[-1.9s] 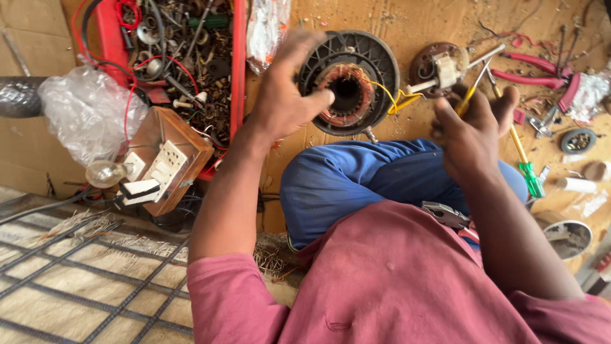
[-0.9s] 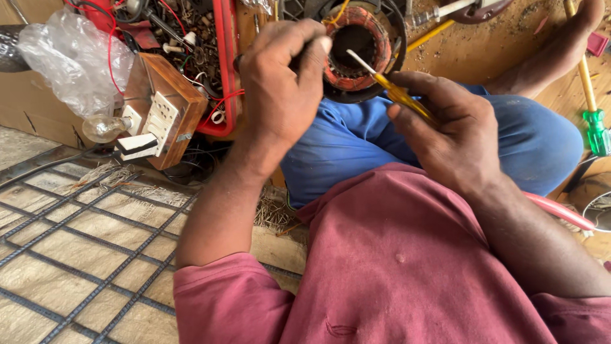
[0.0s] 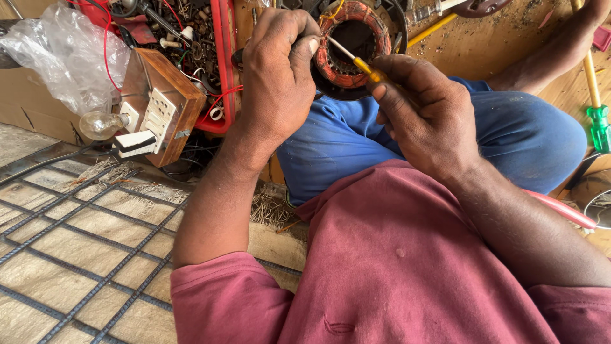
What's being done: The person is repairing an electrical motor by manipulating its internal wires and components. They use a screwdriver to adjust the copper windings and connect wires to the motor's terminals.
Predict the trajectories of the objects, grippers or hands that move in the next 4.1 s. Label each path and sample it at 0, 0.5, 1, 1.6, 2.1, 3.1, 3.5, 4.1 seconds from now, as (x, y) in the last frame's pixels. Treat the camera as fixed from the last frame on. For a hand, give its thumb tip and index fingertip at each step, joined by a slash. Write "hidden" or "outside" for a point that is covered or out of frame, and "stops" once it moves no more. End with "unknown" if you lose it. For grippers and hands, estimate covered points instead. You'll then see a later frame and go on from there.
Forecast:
small yellow-handled screwdriver: (367, 69) (370, 70) (368, 67) (374, 63) (368, 65) (392, 40) (388, 58) (350, 54)
copper-wound motor stator in black housing: (351, 45) (352, 46) (351, 45) (350, 45) (350, 45) (351, 46) (351, 46) (343, 36)
left hand: (311, 36)/(314, 38) (314, 37)/(316, 38) (315, 39)/(318, 39) (309, 36)/(314, 32) (304, 38)/(309, 33) (309, 44)/(311, 41) (326, 57)/(327, 50) (327, 46)/(326, 38)
right hand: (376, 90)/(374, 65) (380, 88)/(380, 62) (384, 79)/(377, 59) (390, 74)/(383, 60) (380, 81)/(378, 60) (402, 64)/(402, 37) (387, 85)/(394, 57) (352, 50)/(332, 31)

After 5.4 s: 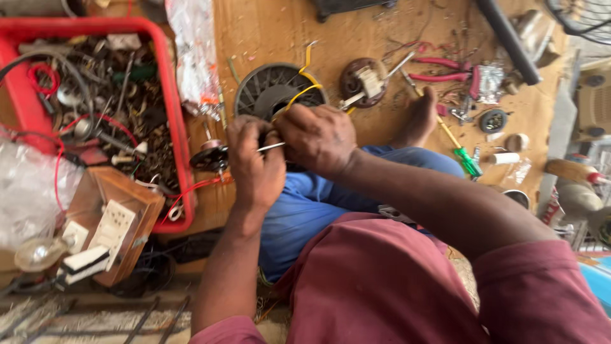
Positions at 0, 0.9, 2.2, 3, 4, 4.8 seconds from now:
small yellow-handled screwdriver: (283, 144) (339, 123) (299, 165) (303, 166) (303, 153) (301, 149)
left hand: (271, 134)/(268, 134) (269, 133)/(270, 135) (245, 133)/(249, 134) (255, 137)/(256, 137) (264, 142)/(266, 142) (261, 135)/(266, 138)
right hand: (279, 144)/(278, 126) (341, 141)/(338, 111) (305, 178)/(296, 159) (312, 180)/(304, 160) (310, 165)/(305, 146) (305, 162)/(301, 142)

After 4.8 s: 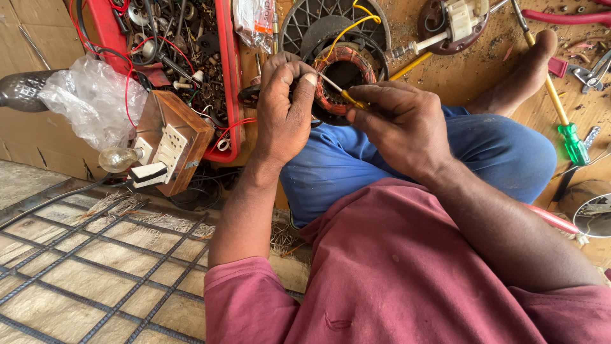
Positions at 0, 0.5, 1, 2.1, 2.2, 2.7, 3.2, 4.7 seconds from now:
small yellow-handled screwdriver: (350, 98) (349, 97) (349, 103) (350, 99) (350, 99) (350, 100) (364, 111) (416, 90)
left hand: (309, 76)/(314, 80) (311, 81)/(313, 82) (306, 79)/(314, 79) (308, 78)/(310, 80) (307, 78)/(309, 81) (314, 84)/(319, 84) (312, 82)/(315, 84) (324, 99)/(312, 87)
right hand: (352, 115)/(352, 90) (353, 110)/(352, 88) (355, 118)/(352, 94) (359, 117)/(354, 94) (359, 118)/(354, 95) (358, 118)/(353, 97) (372, 126)/(367, 104) (411, 111)/(415, 85)

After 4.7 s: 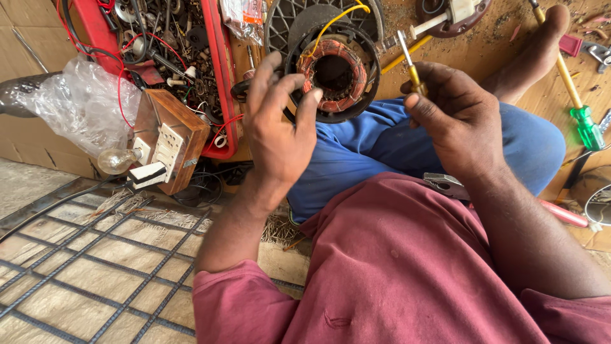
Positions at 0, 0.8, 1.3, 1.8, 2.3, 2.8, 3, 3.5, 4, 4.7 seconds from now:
small yellow-handled screwdriver: (414, 76) (383, 97) (350, 98) (345, 92) (341, 87) (339, 89) (336, 90) (384, 35) (399, 57) (345, 86)
left hand: (316, 91)/(302, 79) (289, 73)/(293, 74) (298, 74)/(301, 73) (294, 68)/(299, 64) (294, 69)/(300, 68) (292, 77)/(298, 76) (290, 79)/(296, 79) (292, 84)/(297, 85) (299, 91)/(300, 85) (317, 99)/(319, 79)
right hand: (409, 100)/(413, 71) (394, 116)/(394, 94) (359, 113)/(359, 94) (356, 111)/(356, 90) (350, 102)/(349, 85) (347, 106)/(345, 91) (348, 109)/(345, 92) (406, 58)/(407, 33) (418, 74)/(404, 53) (346, 90)/(341, 67)

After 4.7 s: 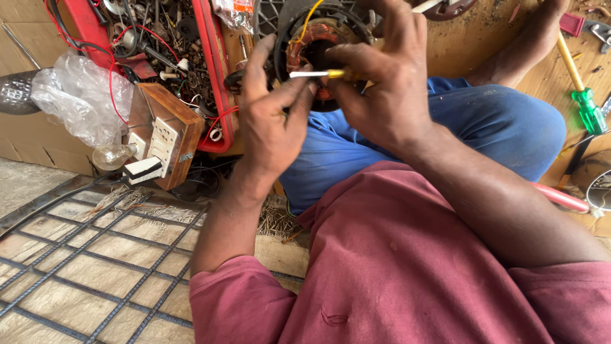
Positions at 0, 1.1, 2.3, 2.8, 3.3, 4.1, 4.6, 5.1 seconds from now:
small yellow-handled screwdriver: (337, 74) (334, 68) (409, 39) (396, 36) (369, 45) (328, 33) (322, 34) (316, 33)
left hand: (310, 88)/(311, 67) (306, 95)/(294, 80) (310, 78)/(305, 65) (360, 107)/(319, 57) (357, 109)/(325, 61) (359, 111)/(322, 64) (369, 110)/(323, 62) (371, 120)/(323, 66)
right hand: (338, 78)/(332, 53) (320, 80)/(327, 47) (403, 80)/(414, 44) (385, 73)/(393, 38) (390, 55)/(400, 43) (343, 42)/(334, 28) (347, 32)/(339, 44) (344, 22)/(347, 45)

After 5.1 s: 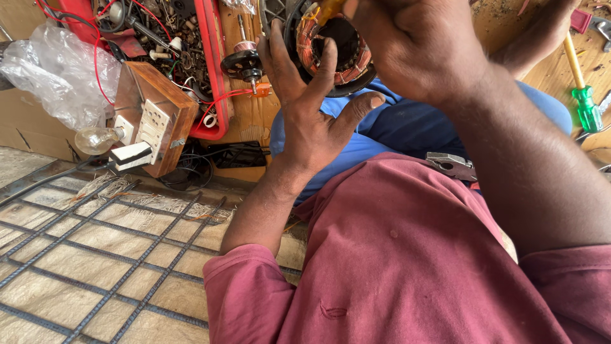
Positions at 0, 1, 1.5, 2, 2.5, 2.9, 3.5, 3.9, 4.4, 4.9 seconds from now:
small yellow-handled screwdriver: (328, 10) (352, 13) (363, 15) (386, 31) (367, 43) (368, 51) (376, 32) (348, 25) (338, 23) (334, 25)
left hand: (379, 107)/(334, 46) (332, 85)/(310, 55) (299, 38)/(295, 36) (294, 32)/(295, 27) (306, 32)/(311, 35) (312, 29)/(314, 31) (371, 99)/(328, 46) (382, 94)/(334, 40) (386, 92)/(335, 42) (388, 92)/(339, 44)

